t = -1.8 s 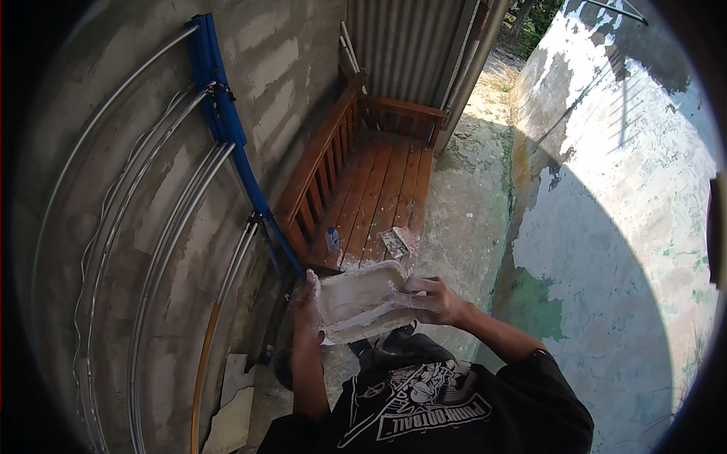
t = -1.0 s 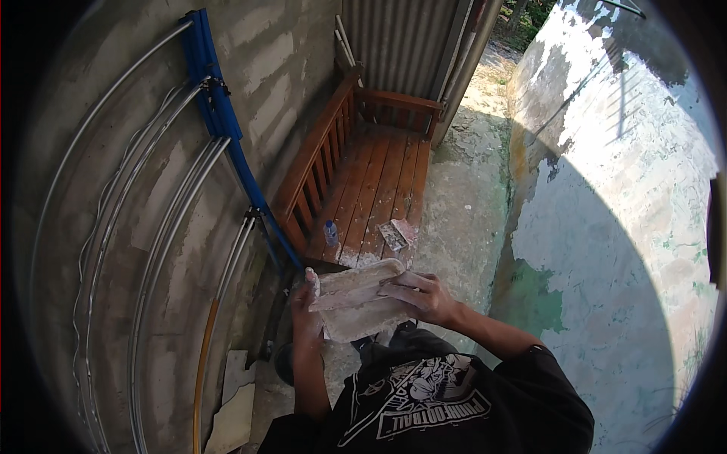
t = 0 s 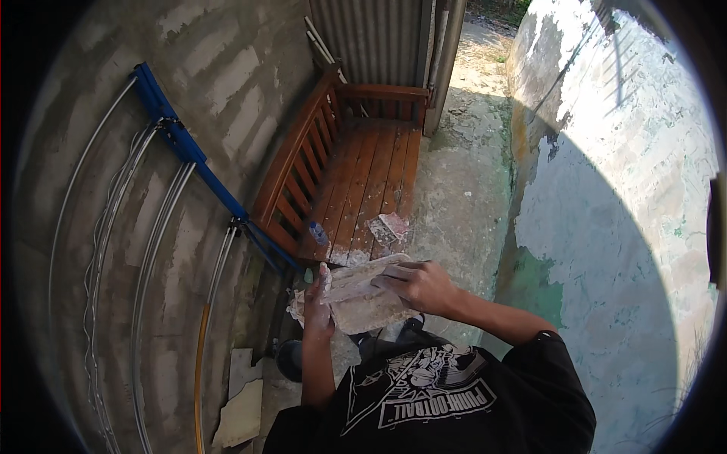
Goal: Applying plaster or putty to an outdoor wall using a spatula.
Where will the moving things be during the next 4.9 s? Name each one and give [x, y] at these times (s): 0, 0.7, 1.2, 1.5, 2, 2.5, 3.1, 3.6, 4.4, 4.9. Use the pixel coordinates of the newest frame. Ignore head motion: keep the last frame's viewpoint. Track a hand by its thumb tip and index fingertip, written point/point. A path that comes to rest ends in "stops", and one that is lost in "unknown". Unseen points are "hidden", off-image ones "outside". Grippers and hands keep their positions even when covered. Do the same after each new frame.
white rectangular plaster tray: [369, 294] [418, 285] [432, 281] [431, 268] [416, 253] [411, 241] [415, 234] [459, 225] [539, 206] [543, 164]
wide pinkish putty spatula: [361, 286] [417, 281] [438, 286] [430, 263] [418, 238] [410, 242] [415, 228] [463, 214] [548, 191] [548, 148]
left hand: [319, 269]/[340, 271] [372, 259]/[388, 264] [388, 253]/[402, 259] [387, 240]/[403, 248] [374, 218]/[391, 231] [376, 200]/[392, 216] [388, 192]/[401, 205] [444, 180]/[451, 196] [527, 166]/[530, 184] [536, 133]/[537, 148]
right hand: [397, 294]/[379, 284] [451, 285]/[438, 276] [470, 285]/[459, 276] [464, 271]/[454, 258] [451, 244]/[445, 233] [442, 249]/[435, 239] [448, 249]/[439, 230] [489, 240]/[486, 224] [564, 218]/[563, 205] [562, 170]/[560, 161]

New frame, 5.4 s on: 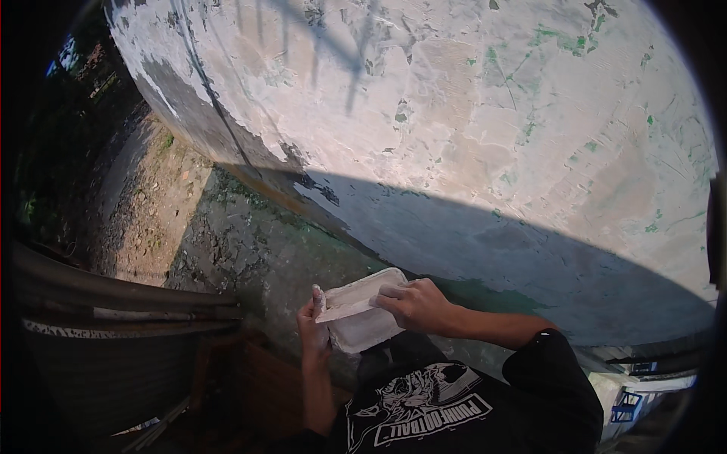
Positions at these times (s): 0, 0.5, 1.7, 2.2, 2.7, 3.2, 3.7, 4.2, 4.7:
white rectangular plaster tray: [363, 311] [353, 242] [315, 194] [300, 193] [293, 190] [287, 197] [299, 214] [287, 239] [283, 227]
wide pinkish putty spatula: [351, 310] [339, 245] [298, 193] [282, 188] [269, 196] [275, 187] [272, 219] [261, 235] [258, 225]
left hand: [314, 290]/[337, 296] [307, 215]/[329, 227] [292, 156]/[304, 174] [283, 153]/[293, 172] [273, 155]/[282, 173] [273, 158]/[282, 177] [278, 175]/[289, 194] [269, 195]/[277, 216] [274, 182]/[281, 202]
right hand: [391, 308]/[380, 303] [379, 250]/[367, 239] [325, 219]/[315, 197] [306, 211]/[299, 192] [293, 212]/[286, 193] [295, 206]/[292, 193] [301, 237]/[293, 219] [283, 261]/[279, 248] [278, 247]/[276, 233]

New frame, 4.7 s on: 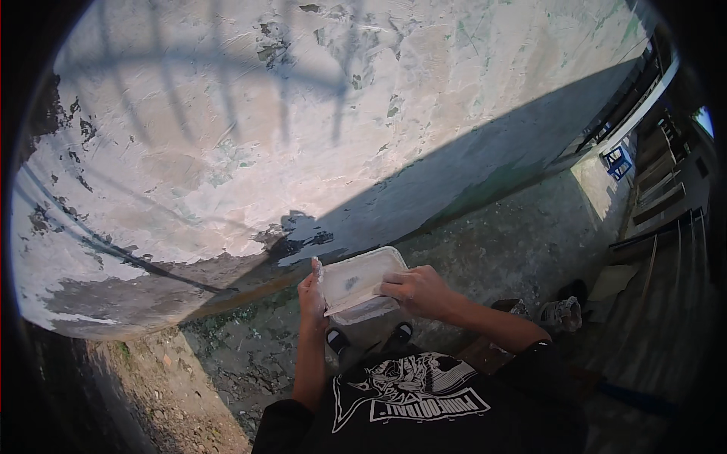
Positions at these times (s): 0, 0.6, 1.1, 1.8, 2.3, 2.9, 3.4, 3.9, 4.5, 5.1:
white rectangular plaster tray: [362, 285] [323, 282] [302, 282] [295, 286] [296, 290] [299, 307] [287, 311] [278, 308] [280, 303] [283, 296]
wide pinkish putty spatula: [358, 302] [311, 284] [301, 307] [290, 309] [285, 310] [284, 301] [277, 335] [263, 320] [262, 311] [311, 139]
left hand: [312, 262]/[334, 271] [272, 264]/[296, 268] [253, 267]/[277, 270] [248, 269]/[269, 277] [248, 271]/[269, 279] [252, 280]/[273, 288] [242, 289]/[263, 299] [232, 292]/[251, 299] [235, 286]/[256, 290] [234, 278]/[252, 283]
right hand: [395, 296]/[383, 288] [347, 288]/[331, 277] [342, 303]/[322, 295] [329, 310]/[312, 301] [323, 309]/[307, 300] [317, 309]/[305, 301] [316, 332]/[297, 322] [299, 330]/[284, 320] [295, 318]/[287, 310] [324, 165]/[325, 153]

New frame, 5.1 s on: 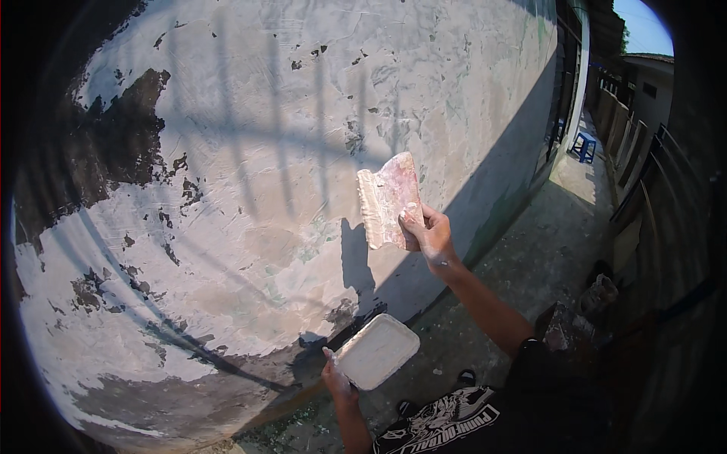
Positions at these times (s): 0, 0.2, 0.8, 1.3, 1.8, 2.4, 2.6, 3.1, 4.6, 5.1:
white rectangular plaster tray: [377, 352] [377, 355] [366, 361] [356, 362] [350, 365] [361, 353] [359, 356] [357, 366] [364, 353] [363, 357]
wide pinkish putty spatula: [390, 203] [371, 144] [374, 150] [386, 132] [375, 125] [349, 123] [313, 167] [372, 147] [371, 129] [340, 168]
left hand: [326, 351]/[344, 351] [326, 354]/[346, 355] [317, 361]/[337, 363] [307, 361]/[328, 360] [303, 364]/[323, 363] [314, 353]/[333, 352] [313, 357]/[331, 356] [309, 369]/[329, 364] [317, 353]/[337, 351] [317, 358]/[335, 359]
right hand: [405, 218]/[401, 211] [381, 178]/[382, 153] [373, 185]/[373, 156] [380, 159]/[385, 132] [374, 163]/[376, 132] [360, 165]/[359, 137] [335, 195]/[333, 169] [381, 179]/[385, 151] [372, 165]/[374, 141] [360, 195]/[360, 164]

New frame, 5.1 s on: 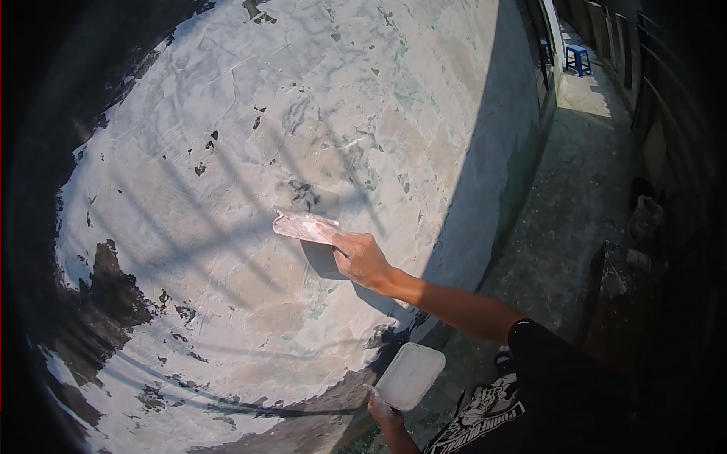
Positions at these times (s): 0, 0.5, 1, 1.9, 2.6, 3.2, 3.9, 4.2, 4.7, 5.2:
white rectangular plaster tray: [409, 377] [405, 390] [402, 396] [451, 329] [491, 277] [451, 238] [431, 265] [431, 273] [426, 289] [440, 273]
wide pinkish putty spatula: [308, 228] [296, 160] [361, 382] [454, 344] [496, 203] [424, 77] [389, 87] [393, 123] [408, 81] [358, 65]
left hand: [365, 389]/[383, 384] [363, 405]/[382, 396] [357, 407]/[376, 398] [405, 334]/[426, 331] [453, 292]/[472, 282] [412, 271]/[429, 253] [392, 295]/[410, 277] [393, 301]/[410, 284] [389, 314]/[404, 298] [399, 296]/[420, 281]
right hand: [341, 244]/[325, 217] [306, 201]/[306, 176] [389, 375]/[377, 373] [489, 327]/[477, 324] [513, 207]/[504, 209] [439, 88]/[433, 89] [413, 118]/[400, 91] [417, 144]/[404, 120] [409, 98]/[411, 84] [369, 88]/[366, 81]

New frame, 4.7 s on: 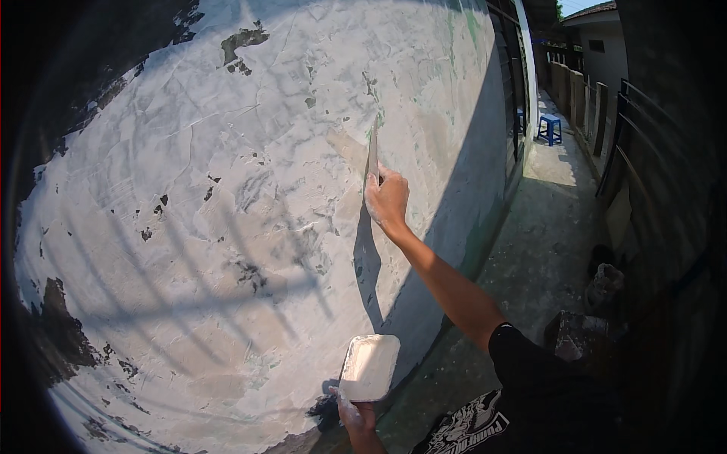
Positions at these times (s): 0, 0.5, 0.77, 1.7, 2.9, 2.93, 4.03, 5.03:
white rectangular plaster tray: [369, 368] [385, 354] [384, 361] [376, 379] [403, 353] [404, 351] [414, 342] [410, 344]
wide pinkish putty spatula: [373, 158] [322, 138] [399, 156] [353, 206] [390, 163] [392, 146] [355, 136] [367, 129]
left hand: [330, 390]/[347, 374] [341, 373]/[363, 360] [343, 382]/[364, 368] [339, 399]/[357, 385] [372, 382]/[384, 365] [374, 380]/[386, 363] [386, 366]/[398, 351] [374, 366]/[388, 353]
right hand: [371, 177]/[375, 161] [329, 168]/[328, 157] [398, 178]/[396, 174] [370, 233]/[364, 216] [399, 202]/[394, 175] [403, 183]/[398, 154] [379, 158]/[368, 133] [384, 162]/[378, 140]

